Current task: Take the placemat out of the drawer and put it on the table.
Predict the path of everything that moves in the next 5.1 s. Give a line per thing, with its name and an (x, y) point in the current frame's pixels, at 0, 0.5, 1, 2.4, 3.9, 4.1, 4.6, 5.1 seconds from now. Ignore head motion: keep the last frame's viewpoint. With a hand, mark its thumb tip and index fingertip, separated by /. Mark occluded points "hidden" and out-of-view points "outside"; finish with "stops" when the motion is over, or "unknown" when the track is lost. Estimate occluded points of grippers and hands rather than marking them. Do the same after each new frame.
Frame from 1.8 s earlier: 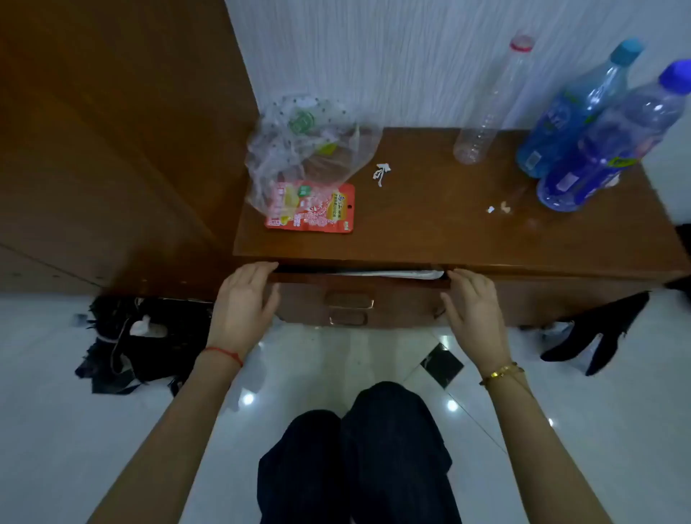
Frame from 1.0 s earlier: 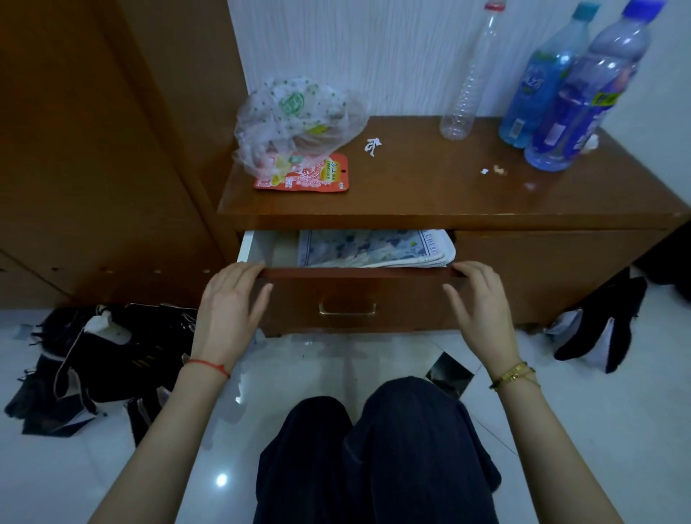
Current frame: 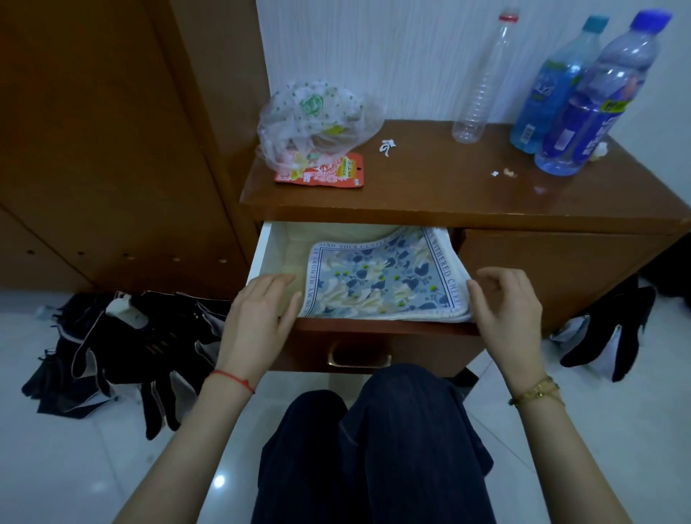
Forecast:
blue floral placemat: (380, 278) (378, 295) (376, 302) (406, 120) hidden hidden hidden hidden
left hand: (297, 294)/(292, 281) (316, 296)/(301, 301) (316, 304)/(305, 305) unknown
right hand: (472, 282)/(481, 276) (448, 278)/(455, 252) (450, 283)/(460, 260) unknown

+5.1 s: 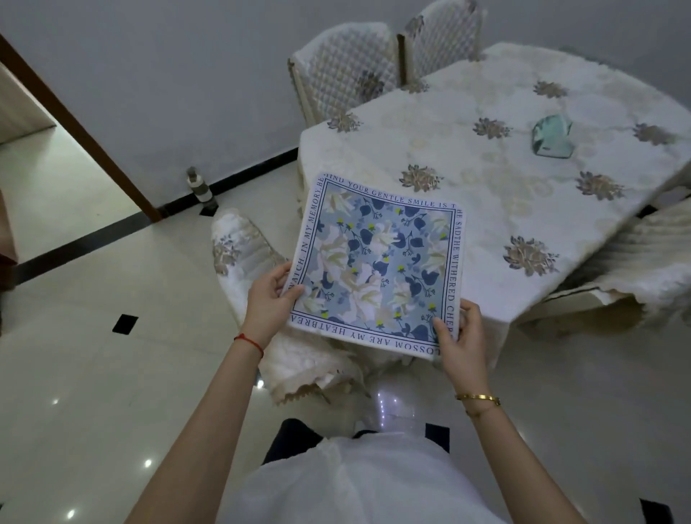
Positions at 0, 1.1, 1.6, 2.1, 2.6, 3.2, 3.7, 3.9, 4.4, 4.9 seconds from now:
blue floral placemat: (375, 266) (401, 204) (401, 212) (402, 222) (404, 224) (402, 220) (397, 215) stops
left hand: (303, 285)/(304, 265) (352, 187)/(361, 177) (353, 189)/(359, 178) (412, 176)/(423, 170) (404, 177)/(413, 164) (396, 188)/(405, 173) (370, 197)/(380, 184) (361, 203)/(371, 187) (351, 220)/(360, 198) (361, 209)/(373, 189)
right hand: (435, 319)/(448, 306) (413, 238)/(427, 236) (411, 249)/(433, 250) (424, 190)/(439, 182) (440, 208)/(463, 202) (424, 210)/(447, 206) (396, 227)/(420, 220) (398, 237)/(424, 233) (375, 239)/(402, 234) (396, 234)/(417, 225)

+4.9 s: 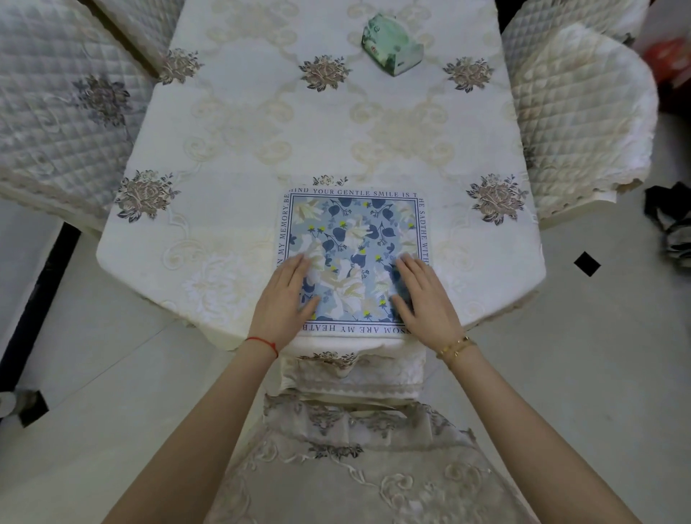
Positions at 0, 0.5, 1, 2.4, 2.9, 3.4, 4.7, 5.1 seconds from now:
left hand: (318, 295)/(305, 258) (304, 273)/(292, 243) (336, 214)/(329, 187) (320, 320)/(304, 282) (330, 351)/(327, 322) outside/(568, 501) outside outside
right hand: (394, 293)/(400, 260) (405, 265)/(409, 238) (351, 217)/(354, 188) (382, 321)/(399, 284) (485, 381)/(492, 356) outside outside outside

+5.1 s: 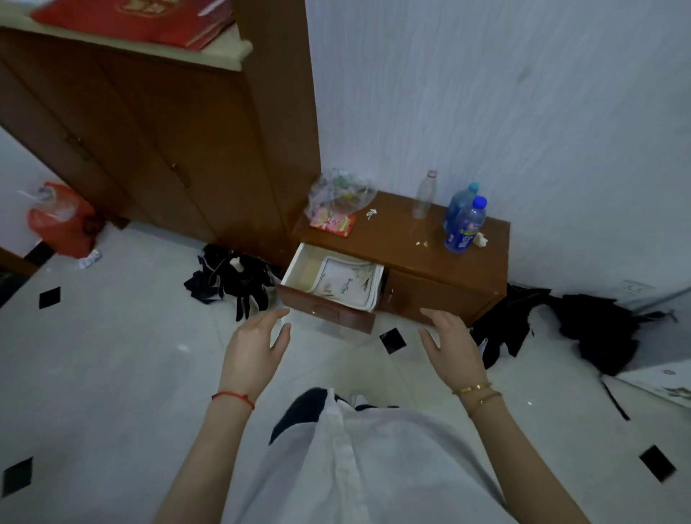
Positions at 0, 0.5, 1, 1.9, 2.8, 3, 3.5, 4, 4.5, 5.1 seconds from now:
white floral 'Beautiful' placemat: (344, 282) (344, 282) (344, 282) (343, 285) (340, 266) (350, 243) (380, 231) (453, 317) outside outside
left hand: (285, 328)/(285, 313) (273, 235)/(278, 225) (298, 250)/(301, 245) (312, 288)/(304, 291) (300, 262)/(300, 255) (303, 236)/(306, 227) (331, 207)/(343, 194) (417, 262)/(439, 254) outside outside
right hand: (423, 329)/(424, 312) (369, 257)/(373, 248) (366, 269)/(373, 264) (365, 292)/(376, 281) (375, 295)/(382, 285) (381, 281)/(391, 272) (397, 282)/(413, 273) (430, 395)/(455, 398) outside unknown

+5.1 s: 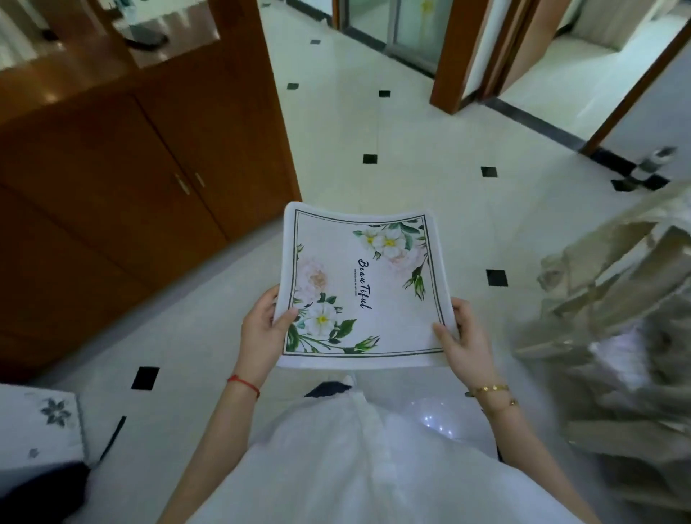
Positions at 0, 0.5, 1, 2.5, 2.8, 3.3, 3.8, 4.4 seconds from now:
white floral 'Beautiful' placemat: (363, 286) (474, 168) (586, 80) outside outside outside outside outside
left hand: (295, 311)/(291, 286) (424, 160)/(420, 148) (539, 76)/(546, 61) outside outside outside outside outside
right hand: (436, 325)/(440, 303) (517, 217)/(528, 200) (621, 122)/(632, 115) outside outside outside outside outside

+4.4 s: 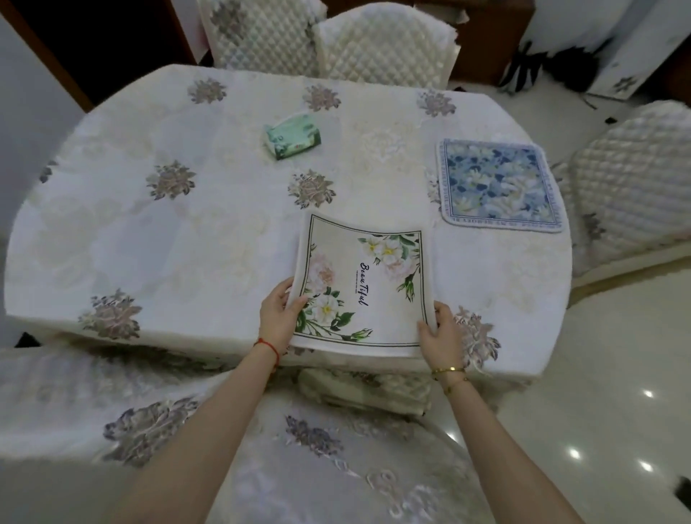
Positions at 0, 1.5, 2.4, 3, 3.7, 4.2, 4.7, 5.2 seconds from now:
left hand: (307, 298)/(297, 281) (336, 245)/(326, 222) (312, 280)/(303, 255) (319, 322)/(313, 292) (319, 317)/(314, 286) (317, 294)/(308, 264) (347, 245)/(344, 224) (321, 248)/(308, 224)
right hand: (422, 323)/(430, 306) (371, 247)/(381, 223) (404, 287)/(416, 262) (394, 324)/(403, 296) (397, 316)/(405, 288) (398, 302)/(406, 273) (352, 246)/(357, 225) (403, 255)/(420, 233)

